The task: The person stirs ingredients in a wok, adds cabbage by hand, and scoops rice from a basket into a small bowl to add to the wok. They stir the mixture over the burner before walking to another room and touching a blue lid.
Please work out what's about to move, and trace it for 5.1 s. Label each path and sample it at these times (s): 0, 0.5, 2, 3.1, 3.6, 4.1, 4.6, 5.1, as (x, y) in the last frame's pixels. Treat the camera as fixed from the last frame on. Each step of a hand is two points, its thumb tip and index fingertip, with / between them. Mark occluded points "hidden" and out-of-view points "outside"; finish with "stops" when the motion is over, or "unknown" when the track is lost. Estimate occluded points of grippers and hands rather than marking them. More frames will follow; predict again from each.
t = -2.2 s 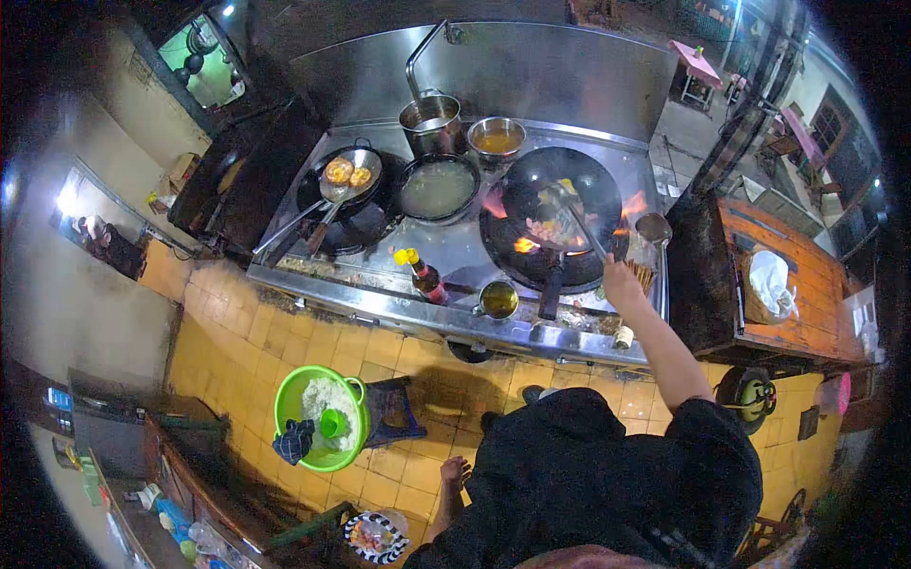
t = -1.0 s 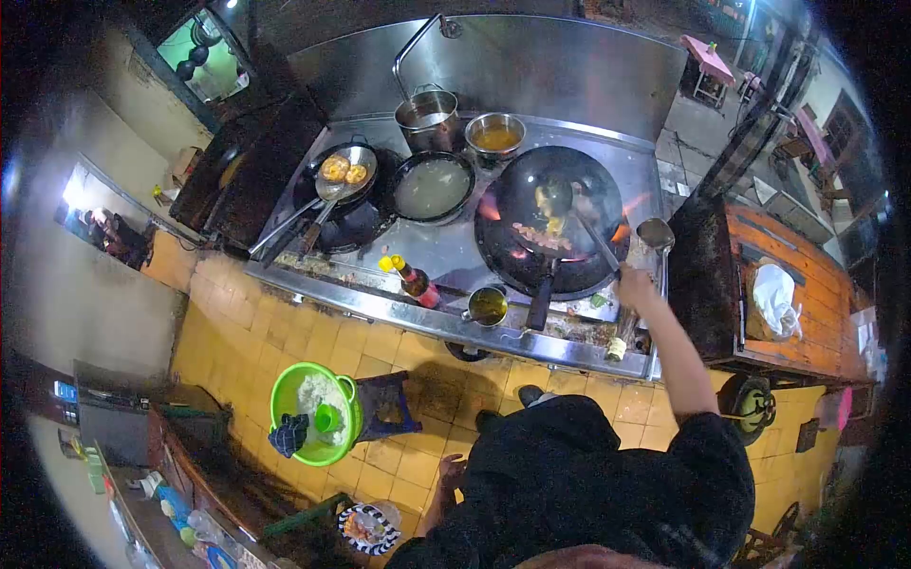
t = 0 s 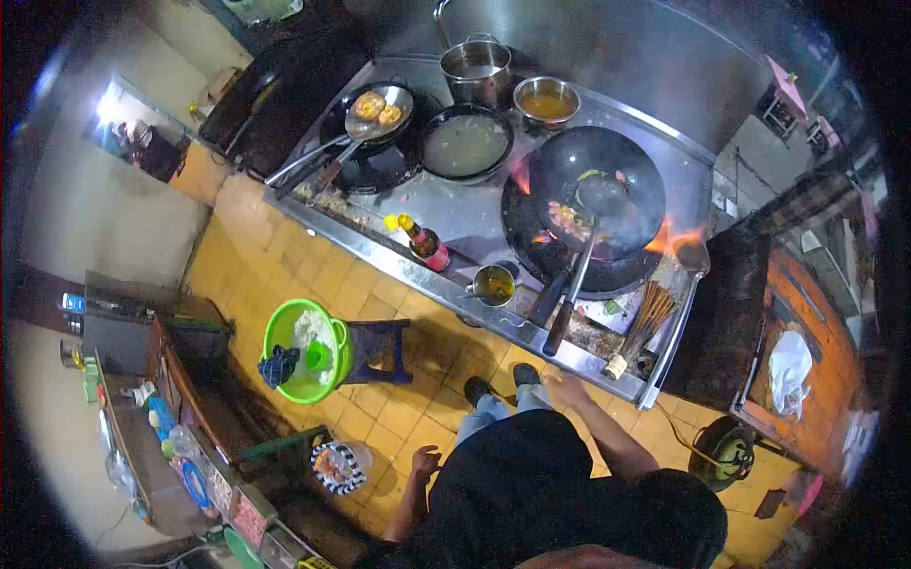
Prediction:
left hand: (438, 452)/(436, 446) (457, 489)/(450, 484) (544, 563)/(545, 558) outside outside outside (493, 498)/(492, 494) (422, 454)/(423, 458)
right hand: (544, 374)/(546, 379) (563, 390)/(570, 366) outside outside outside outside outside outside

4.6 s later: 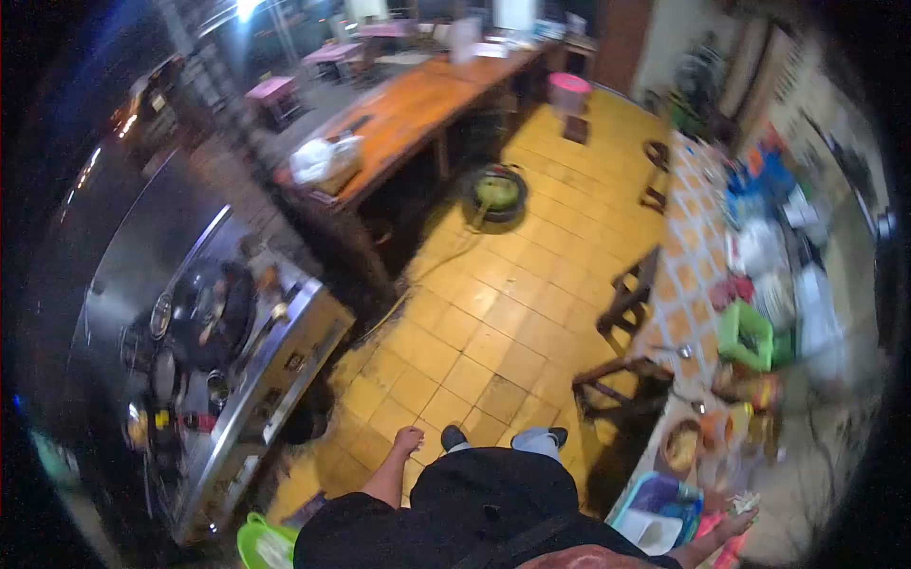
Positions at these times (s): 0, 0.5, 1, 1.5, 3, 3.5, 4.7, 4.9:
handful of shredded cabbage: (742, 505) (646, 226) (245, 159) (152, 233) (192, 339) stops
small green bowl: hidden (297, 559) (297, 559) (297, 559) (302, 558) (245, 536) (291, 390) (276, 404)
left hand: (422, 432)/(422, 433) (378, 493)/(384, 493) (386, 464)/(386, 464) (404, 464)/(405, 471) (306, 544)/(309, 547) (255, 543)/(256, 541) (271, 556)/(272, 565) (271, 552)/(273, 561)
right hand: (754, 500)/(764, 504) (658, 219)/(661, 205) (252, 139)/(244, 142) (147, 238)/(148, 224) (198, 460)/(199, 460) (252, 521)/(253, 520) (295, 387)/(299, 376) (276, 402)/(282, 390)

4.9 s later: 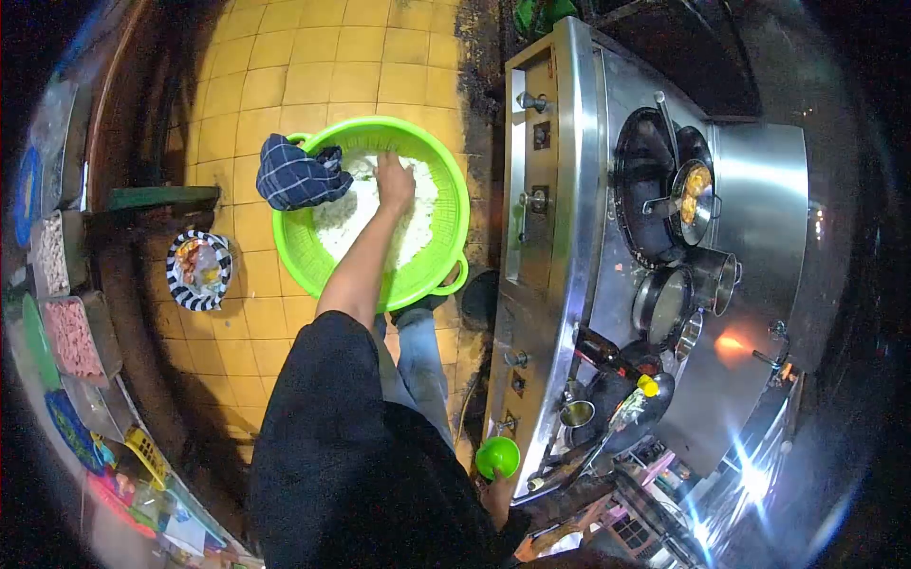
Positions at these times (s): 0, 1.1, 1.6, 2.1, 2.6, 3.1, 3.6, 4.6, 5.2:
small green bowl: (498, 458) (514, 417) (488, 344) (449, 292) (505, 372) (482, 383) (482, 399) (467, 333) (396, 214)
left hand: (409, 168)/(395, 150) (441, 238)/(436, 242) (417, 274)/(417, 266) (450, 321)/(457, 306) (416, 240)/(413, 214) (395, 242)/(394, 235) (394, 228)/(403, 208) (395, 275)/(390, 263) (343, 268)/(347, 257)
right hand: (498, 467)/(499, 464) (514, 424)/(517, 415) (499, 351)/(502, 337) (466, 297)/(458, 291) (520, 374)/(506, 371) (492, 391)/(490, 386) (495, 403)/(487, 402) (487, 331)/(480, 324) (411, 226)/(415, 211)

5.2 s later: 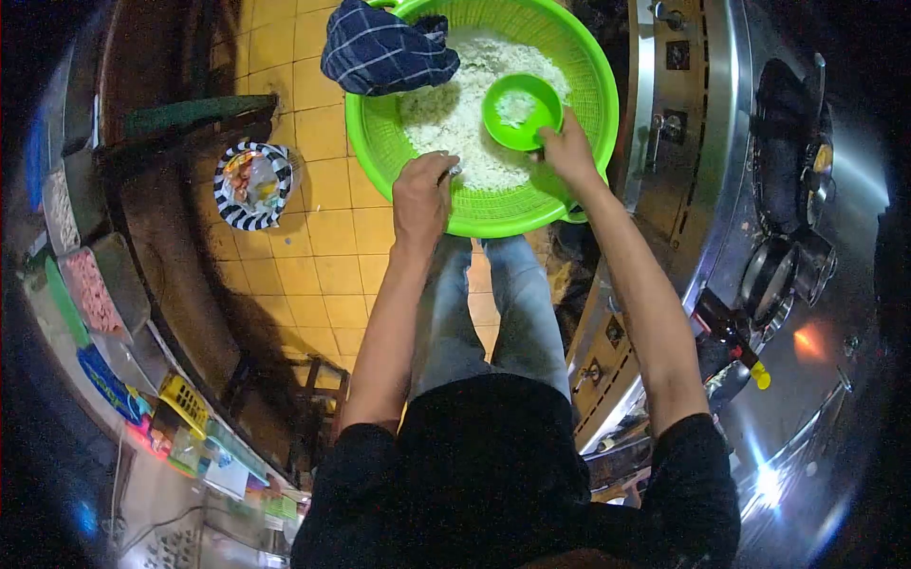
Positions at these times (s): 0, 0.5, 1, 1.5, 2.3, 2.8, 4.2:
small green bowl: (521, 111) (470, 95) stops
left hand: (447, 174)/(454, 161) (447, 171)/(454, 150) (466, 179)/(472, 166) (468, 179)/(471, 164) (474, 173)/(472, 160) (470, 171)/(472, 159) (431, 158)/(433, 141)
right hand: (541, 129)/(544, 111) (515, 117)/(508, 98) (539, 138)/(539, 140) (498, 173)/(498, 175) (522, 166)/(524, 162) (488, 175)/(483, 161) (493, 186)/(496, 181)

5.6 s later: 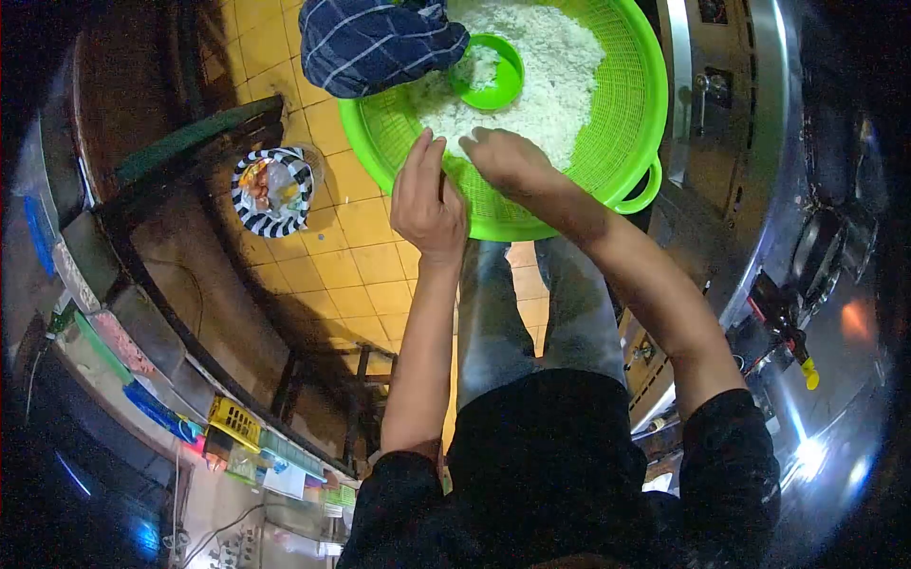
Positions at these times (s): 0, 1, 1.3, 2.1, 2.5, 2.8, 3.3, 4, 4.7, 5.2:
left hand: (435, 164)/(438, 141) (373, 73)/(352, 18) (344, 58)/(330, 45) (316, 56)/(316, 55) (320, 56)/(322, 54) (322, 55)/(319, 52) (330, 54)/(324, 55) (342, 52)/(327, 60) stops
right hand: (479, 159)/(477, 151) (520, 58)/(515, 43) (518, 40)/(514, 25) (457, 19)/(440, 6) (406, 123)/(398, 109) (464, 169)/(455, 144) (522, 170)/(517, 161) (485, 151)/(481, 146) (490, 161)/(491, 164) (504, 149)/(497, 144)

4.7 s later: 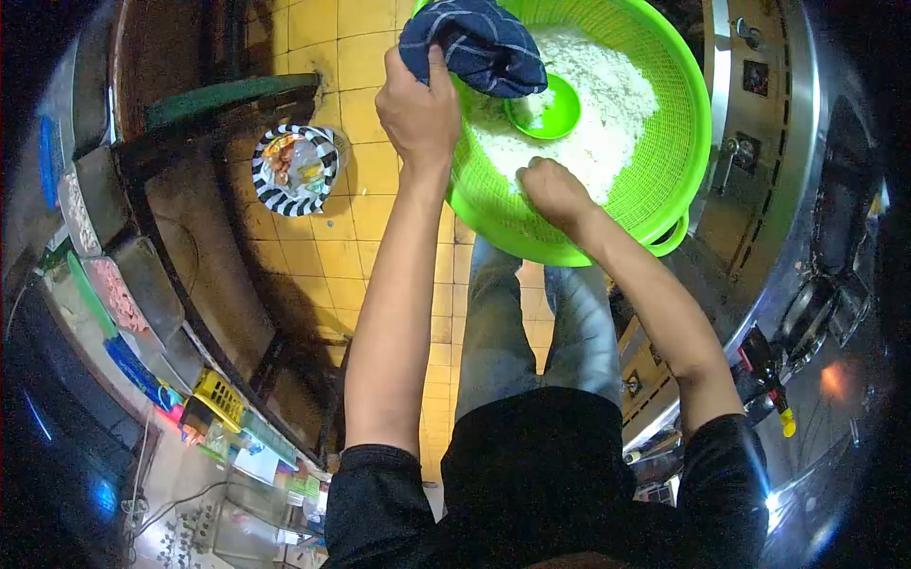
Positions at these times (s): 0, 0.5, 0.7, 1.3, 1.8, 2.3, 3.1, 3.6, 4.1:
right hand: (535, 185)/(534, 186) (555, 177)/(549, 171) (568, 128)/(550, 114) (499, 163)/(493, 149) (534, 182)/(537, 180) (557, 125)/(548, 109) (525, 174)/(528, 175) (510, 133)/(501, 125) (509, 163)/(509, 156)

